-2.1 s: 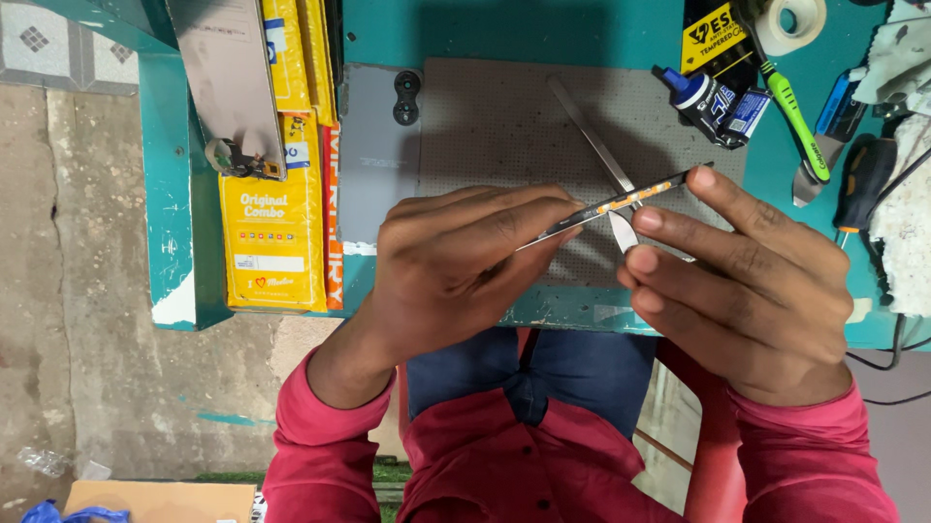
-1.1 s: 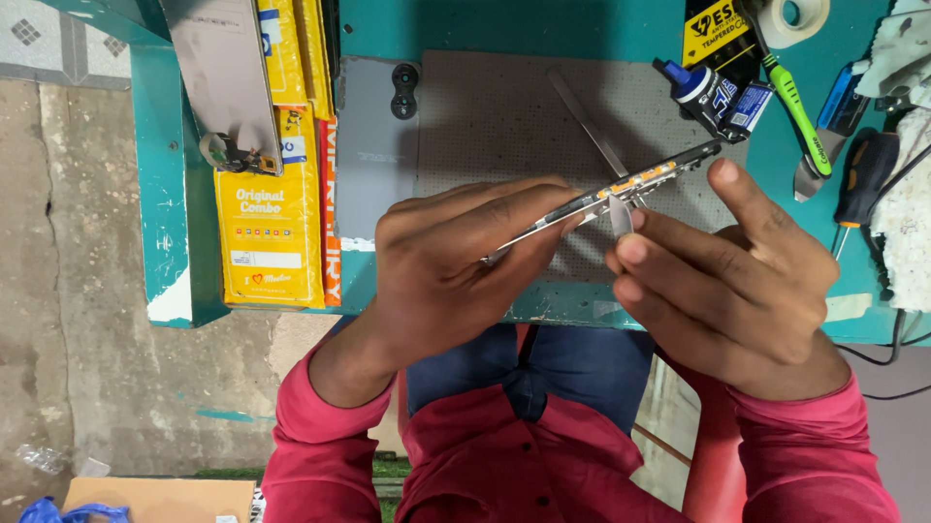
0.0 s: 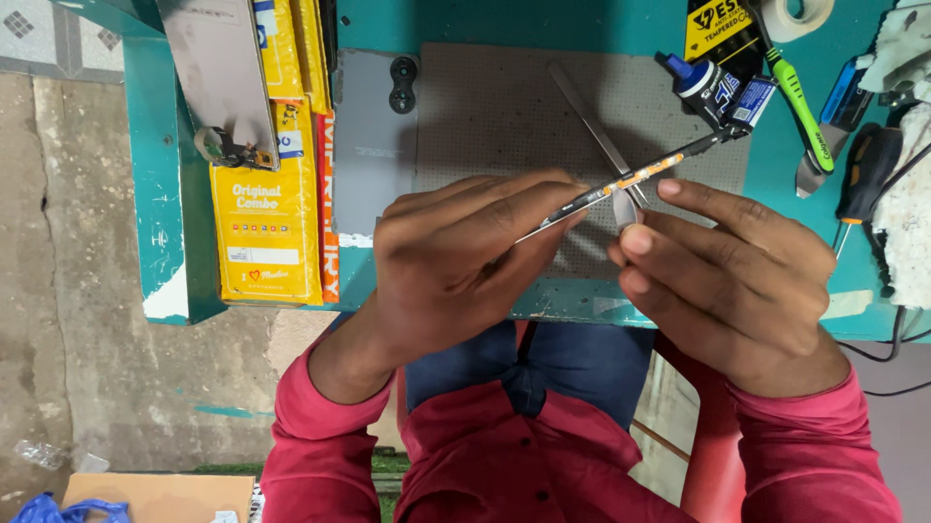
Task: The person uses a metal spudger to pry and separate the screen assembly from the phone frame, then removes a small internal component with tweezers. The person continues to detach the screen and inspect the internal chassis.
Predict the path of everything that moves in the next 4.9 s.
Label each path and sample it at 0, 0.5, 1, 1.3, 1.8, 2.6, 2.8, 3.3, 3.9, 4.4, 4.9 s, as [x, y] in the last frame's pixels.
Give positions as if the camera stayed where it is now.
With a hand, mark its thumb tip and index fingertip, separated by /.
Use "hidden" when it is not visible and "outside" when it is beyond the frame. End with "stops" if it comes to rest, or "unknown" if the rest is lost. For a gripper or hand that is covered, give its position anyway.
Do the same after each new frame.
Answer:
black smartphone without back cover: [608, 192] [611, 190] [617, 181] [622, 184] [622, 190] [608, 185] [571, 158] [567, 157] [606, 172] [623, 170] [621, 176]
small metal pry blade: [624, 211] [628, 208] [656, 216] [663, 206] [664, 201] [630, 247] [547, 214] [551, 247] stops
metal tweezers: [592, 126] [592, 126] [592, 126] [592, 126] [592, 126] [592, 126] [592, 126] [587, 115] [854, 161] [774, 242] [767, 254]
left hand: [567, 220]/[571, 184] [567, 221]/[572, 186] [568, 222]/[578, 190] [571, 229]/[583, 195] [577, 225]/[583, 196] [568, 214]/[574, 179] [537, 191]/[530, 153] [529, 188]/[516, 151] [561, 219]/[556, 192] [583, 230]/[575, 190] [583, 235]/[574, 200]
right hand: [616, 263]/[624, 276] [623, 258]/[636, 274] [653, 229]/[685, 229] [669, 202]/[727, 209] [672, 207]/[717, 181] [666, 270]/[669, 275] [570, 248]/[565, 247] [606, 157]/[652, 147] [782, 124]/[752, 114] [688, 234]/[698, 200] [663, 223]/[686, 203]

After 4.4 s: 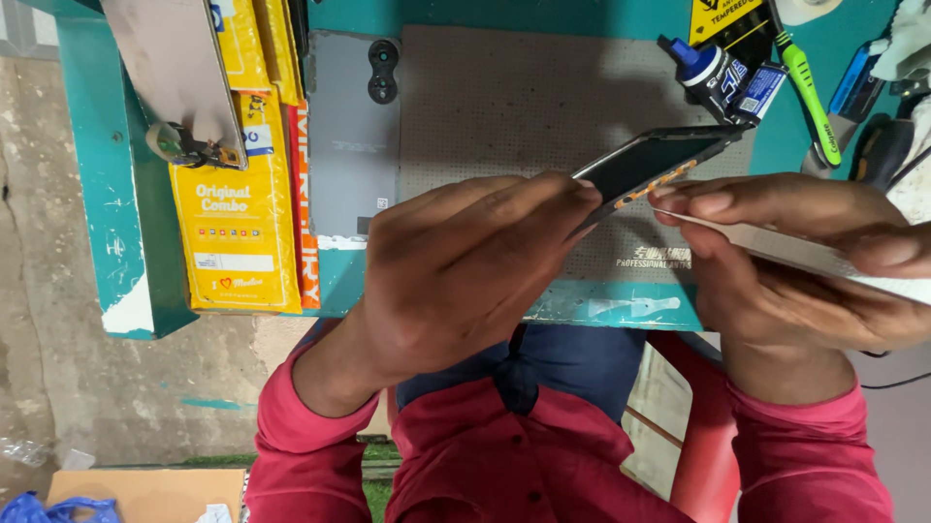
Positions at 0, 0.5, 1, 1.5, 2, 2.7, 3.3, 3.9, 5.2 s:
black smartphone without back cover: [634, 170] [632, 175] [632, 175] [631, 177] [632, 175] [630, 176] [624, 176] [589, 163] [605, 172]
metal tweezers: [807, 259] [792, 266] [797, 266] [795, 268] [798, 268] [796, 268] [795, 270] [913, 142] [805, 245]
left hand: [586, 234]/[580, 194] [585, 240]/[577, 204] [585, 242]/[581, 200] [588, 244]/[584, 203] [585, 242]/[580, 201] [586, 243]/[582, 202] [581, 242]/[576, 201] [545, 211]/[544, 183] [564, 227]/[554, 188]
right hand: [699, 235]/[711, 196] [669, 218]/[695, 197] [666, 225]/[682, 200] [665, 230]/[686, 195] [668, 232]/[759, 187] [660, 230]/[705, 187] [673, 235]/[871, 244] [850, 124]/[887, 118] [755, 211]/[793, 173]

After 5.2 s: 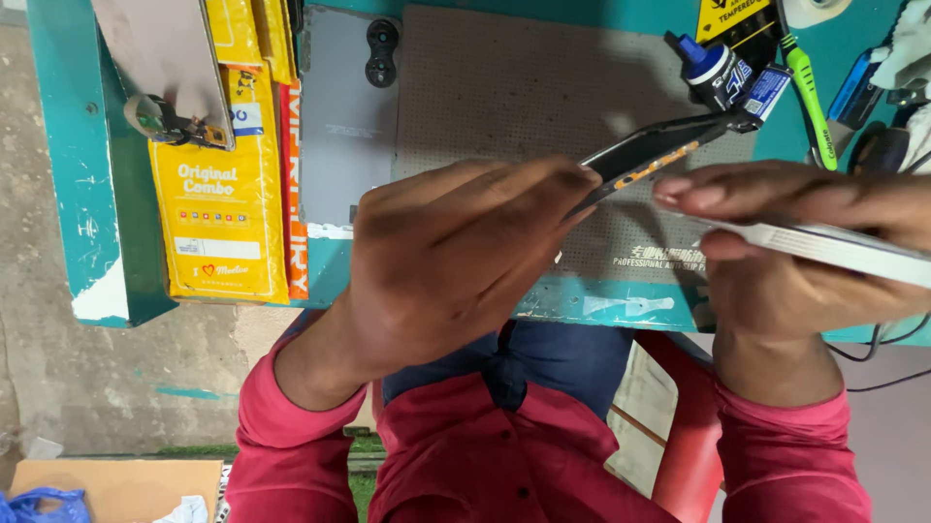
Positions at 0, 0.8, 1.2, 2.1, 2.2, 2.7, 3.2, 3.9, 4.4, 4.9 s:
black smartphone without back cover: [628, 163] [650, 167] [646, 166] [645, 174] [643, 174] stops
metal tweezers: [822, 245] [817, 274] [816, 274] [825, 270] [824, 270] [820, 266] [817, 263] [820, 258] stops
left hand: [580, 220]/[577, 177] [597, 234]/[595, 193] [593, 231]/[592, 193] stops
right hand: [767, 210]/[804, 173] [692, 211]/[727, 189] [685, 207]/[716, 189] [694, 207]/[780, 190] [696, 206]/[778, 191] [694, 203]/[798, 189] [686, 205]/[772, 187] [677, 201]/[776, 185] [673, 192]/[768, 182] [681, 184]/[774, 179]

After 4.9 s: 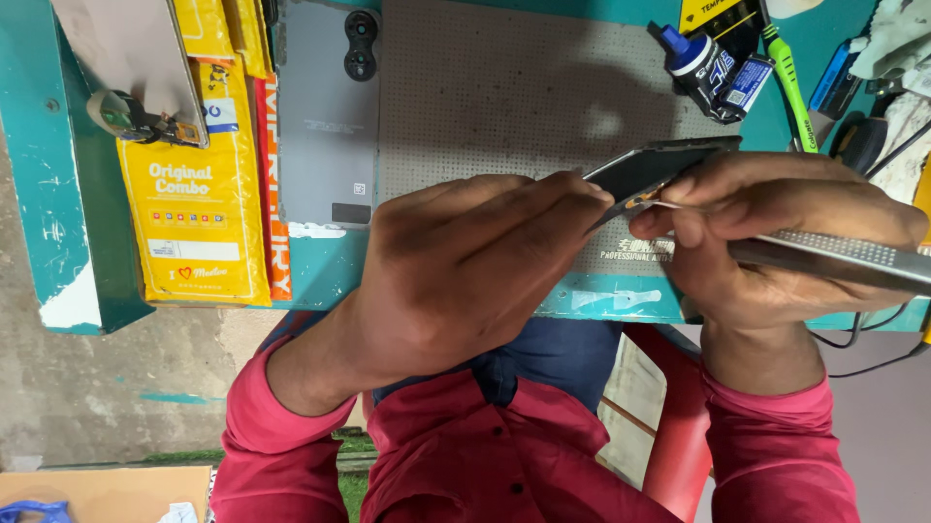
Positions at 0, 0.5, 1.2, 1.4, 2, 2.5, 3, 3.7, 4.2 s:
right hand: [676, 181]/[771, 175] [672, 186]/[768, 175] [667, 187]/[755, 179] [669, 183]/[758, 181] [669, 188]/[755, 180] [665, 195]/[749, 185] [661, 188]/[748, 177] stops

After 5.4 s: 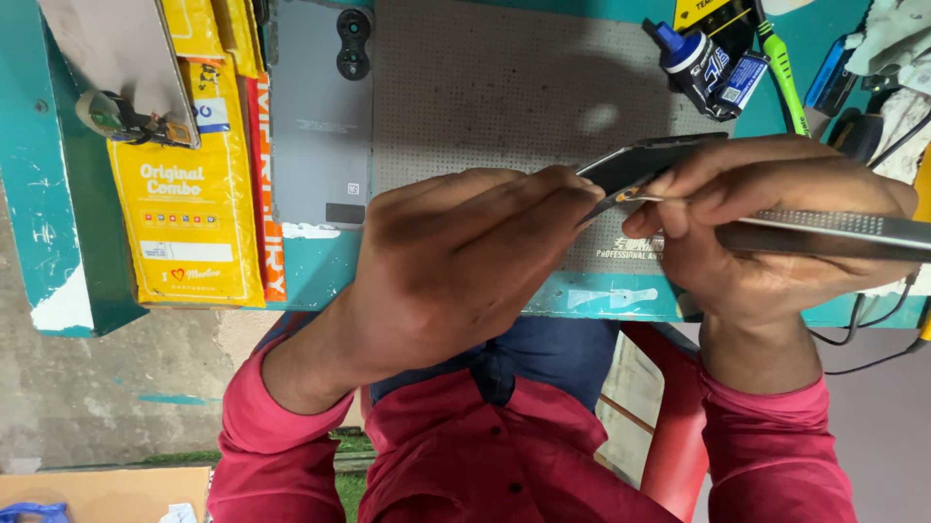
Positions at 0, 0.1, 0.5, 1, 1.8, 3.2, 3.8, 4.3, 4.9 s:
black smartphone without back cover: [624, 167] [626, 166] [626, 165] [624, 186] [608, 188] [612, 181] [601, 174] [605, 173] [568, 170]
metal tweezers: [803, 230] [803, 229] [909, 92] [606, 62] [603, 112] stops
left hand: [576, 230]/[582, 195] [575, 228]/[583, 194] [562, 223]/[565, 182] [562, 247]/[555, 208] [576, 242]/[572, 196] [581, 229]/[581, 185] [582, 221]/[573, 185] [590, 227]/[580, 195] [531, 207]/[521, 184]
right hand: [652, 174]/[739, 171] [656, 175]/[738, 175] [811, 101]/[807, 87] [626, 163]/[644, 129] [576, 224]/[670, 202] [596, 193]/[646, 203] [597, 175]/[615, 202] [602, 175]/[623, 202] [613, 166]/[650, 139]

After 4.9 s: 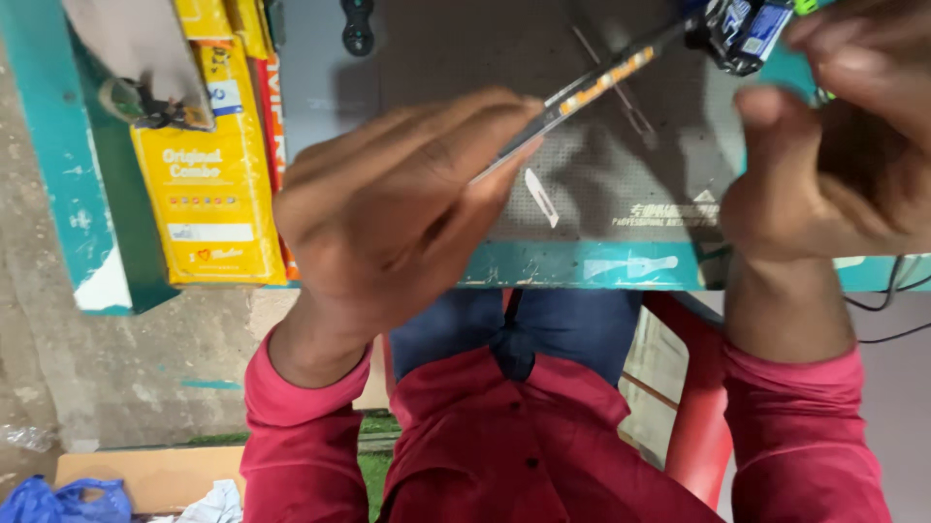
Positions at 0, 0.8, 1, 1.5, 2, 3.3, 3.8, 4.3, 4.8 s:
black smartphone without back cover: [560, 108] [559, 153] [564, 166] [584, 166] [515, 146] [601, 92] [613, 64] [633, 46] [641, 52]
small metal pry blade: [541, 198] [513, 237] [516, 239] [588, 209] hidden hidden hidden hidden hidden
left hand: [526, 152]/[511, 123] [520, 188]/[492, 157] [523, 194]/[496, 164] [522, 194]/[505, 163] [466, 182]/[464, 149] [529, 178]/[546, 140] [529, 166]/[549, 138] [562, 148]/[577, 114] [578, 157]/[594, 119]
right hand: [616, 115]/[653, 81] [539, 245]/[535, 220] [557, 238]/[541, 232] [610, 211]/[622, 210] outside [646, 195]/outside [613, 151]/outside [627, 140]/outside [635, 145]/outside

